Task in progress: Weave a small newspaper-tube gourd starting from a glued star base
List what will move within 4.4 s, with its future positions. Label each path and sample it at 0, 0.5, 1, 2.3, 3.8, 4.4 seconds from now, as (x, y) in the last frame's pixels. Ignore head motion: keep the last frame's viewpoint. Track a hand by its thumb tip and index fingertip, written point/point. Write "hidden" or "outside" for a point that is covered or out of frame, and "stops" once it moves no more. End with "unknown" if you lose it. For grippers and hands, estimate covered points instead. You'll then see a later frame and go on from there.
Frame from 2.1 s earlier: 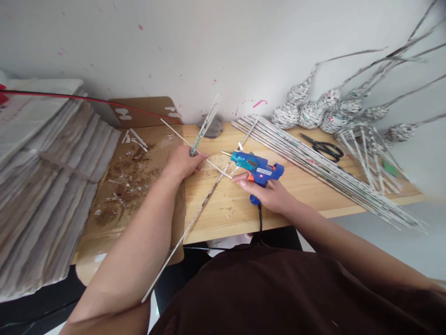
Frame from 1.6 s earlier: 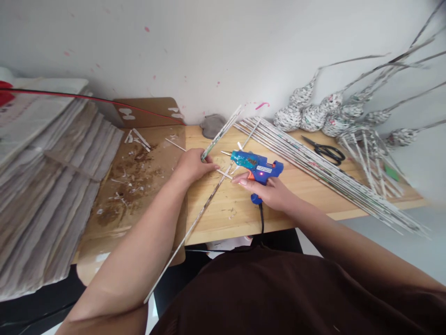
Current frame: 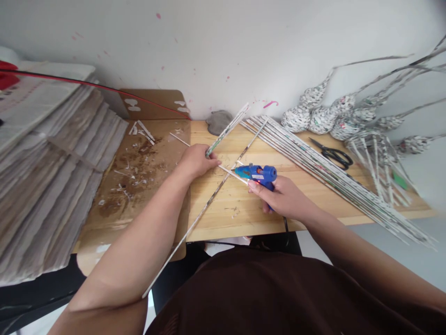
blue hot glue gun: (258, 175) (256, 176) (255, 174) (256, 173) (271, 172) (295, 170)
green-flecked newspaper tube: (223, 135) (223, 136) (223, 135) (229, 140) (225, 133) (208, 125)
gray-printed newspaper tube: (230, 128) (230, 129) (230, 128) (238, 133) (232, 125) (195, 130)
left hand: (219, 163)/(214, 161) (218, 162)/(214, 162) (218, 163)/(214, 162) (223, 167)/(218, 165) (227, 157)/(220, 160) (220, 129)/(218, 135)
right hand: (249, 184)/(254, 195) (247, 183)/(254, 196) (246, 183)/(253, 195) (245, 182)/(250, 192) (265, 173)/(253, 189) (264, 177)/(261, 180)

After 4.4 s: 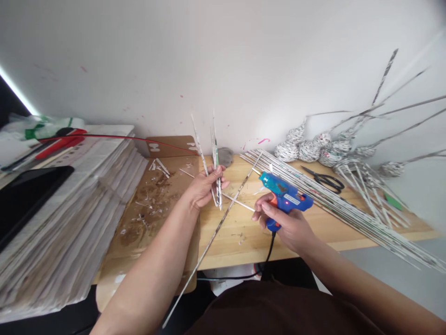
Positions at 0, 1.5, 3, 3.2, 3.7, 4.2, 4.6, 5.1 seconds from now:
blue hot glue gun: (286, 196) (265, 188) (259, 190) (259, 190) (261, 195) (259, 195) (258, 196) (255, 202)
green-flecked newspaper tube: (216, 163) (204, 173) (228, 193) stops
gray-printed newspaper tube: (206, 167) (197, 161) (192, 150) (194, 149) (194, 148) (194, 147) (195, 147) (199, 149)
left hand: (225, 166)/(223, 169) (210, 155)/(218, 169) (229, 169)/(226, 185) (229, 170)/(225, 185) (229, 170)/(224, 185) (229, 169)/(223, 185) (230, 170)/(223, 186) (232, 171)/(224, 188)
right hand: (262, 203)/(260, 206) (249, 193)/(243, 188) (245, 198)/(239, 189) (246, 197)/(240, 189) (250, 205)/(254, 211) (249, 205)/(252, 208) (248, 206)/(253, 212) (248, 209)/(256, 223)

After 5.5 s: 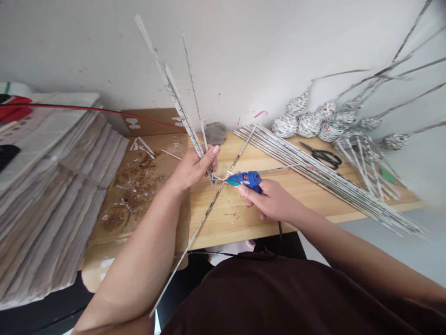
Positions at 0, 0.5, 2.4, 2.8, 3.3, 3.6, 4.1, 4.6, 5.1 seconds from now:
blue hot glue gun: (247, 181) (248, 180) (254, 183) (260, 180) (256, 181) (254, 182) (252, 183) (250, 183) (248, 185)
green-flecked newspaper tube: (217, 177) (218, 181) (228, 186) (228, 183) (229, 183) (228, 183) (226, 183) stops
gray-printed newspaper tube: (185, 121) (186, 128) (82, 193) (228, 148) (236, 153) (234, 149) (233, 149) stops
left hand: (222, 148)/(215, 168) (221, 147)/(215, 167) (141, 254)/(138, 243) (223, 181)/(218, 180) (227, 182)/(222, 184) (227, 183)/(221, 184) (225, 183)/(221, 182) stops
right hand: (240, 187)/(247, 201) (240, 187)/(248, 200) (248, 188)/(248, 201) (253, 182)/(248, 197) (250, 184)/(247, 198) (249, 186)/(247, 199) (246, 189)/(249, 203) stops

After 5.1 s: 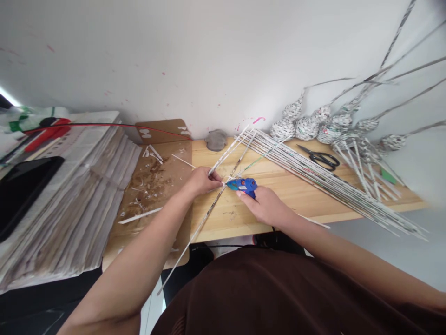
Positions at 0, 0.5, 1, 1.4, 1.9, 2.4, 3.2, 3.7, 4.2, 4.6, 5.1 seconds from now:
blue hot glue gun: (244, 186) (245, 185) (243, 184) (242, 186) (267, 190) (264, 195) (247, 182) stops
gray-printed newspaper tube: (229, 152) (229, 150) (230, 150) (230, 150) (215, 143) (185, 155) (174, 163) (177, 161) stops
left hand: (223, 186)/(219, 183) (222, 185)/(219, 183) (222, 185)/(219, 183) (222, 185)/(218, 183) (219, 158)/(217, 167) (218, 169)/(219, 169) (212, 171)/(209, 168) (213, 171)/(211, 169) (211, 173)/(211, 170) stops
right hand: (239, 191)/(247, 204) (240, 191)/(246, 206) (237, 190)/(247, 204) (237, 193)/(245, 204) (257, 201)/(264, 209) (257, 207)/(259, 211) (243, 190)/(250, 199) (243, 190)/(246, 196) stops

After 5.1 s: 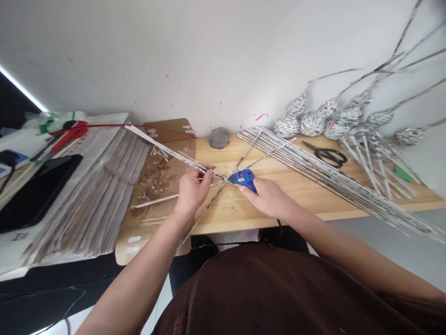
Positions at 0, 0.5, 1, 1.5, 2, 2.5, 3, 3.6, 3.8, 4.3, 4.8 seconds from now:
blue hot glue gun: (243, 179) (244, 177) (261, 174) (254, 178) (252, 178) (249, 178) (248, 172) (247, 175) stops
gray-printed newspaper tube: (181, 157) (183, 150) (189, 148) (197, 143) (197, 141) (203, 137) (201, 153) (212, 155) (212, 151) (214, 147) (214, 143)
left hand: (211, 171)/(212, 167) (213, 169)/(215, 167) (218, 167)/(219, 165) (222, 167)/(223, 165) (221, 167)/(222, 164) (224, 167)/(224, 162) (228, 174)/(222, 166) (224, 170)/(217, 156) (229, 173)/(217, 157) (228, 175)/(222, 160) (226, 176)/(221, 162)
right hand: (241, 186)/(246, 189) (241, 184)/(247, 190) (257, 176)/(254, 187) (249, 182)/(250, 192) (247, 184)/(249, 193) (244, 184)/(248, 193) (243, 179)/(247, 186) (243, 184)/(247, 190) stops

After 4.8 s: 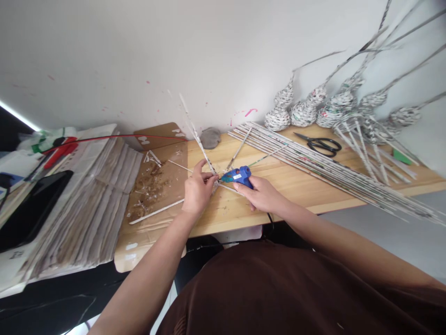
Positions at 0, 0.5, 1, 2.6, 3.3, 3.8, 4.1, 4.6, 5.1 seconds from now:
blue hot glue gun: (238, 176) (237, 176) (237, 176) (244, 174) (258, 200) (261, 218) (235, 237) (49, 321) (127, 241)
gray-printed newspaper tube: (200, 145) (208, 164) (220, 191) (220, 194) (218, 193) (215, 214) stops
left hand: (216, 176)/(210, 163) (218, 178)/(214, 177) (217, 195)/(222, 194) (221, 201)/(223, 200) (221, 203)/(224, 200) (226, 223)/(232, 220) (224, 299)/(223, 243) outside/(96, 334) (111, 283)/(126, 269)
right hand: (234, 184)/(242, 192) (234, 185)/(240, 192) (235, 184)/(241, 193) (241, 171)/(238, 183) (259, 196)/(250, 211) (278, 212)/(243, 227) (243, 252)/(208, 243) (193, 252)/(193, 239) (229, 169)/(225, 168)

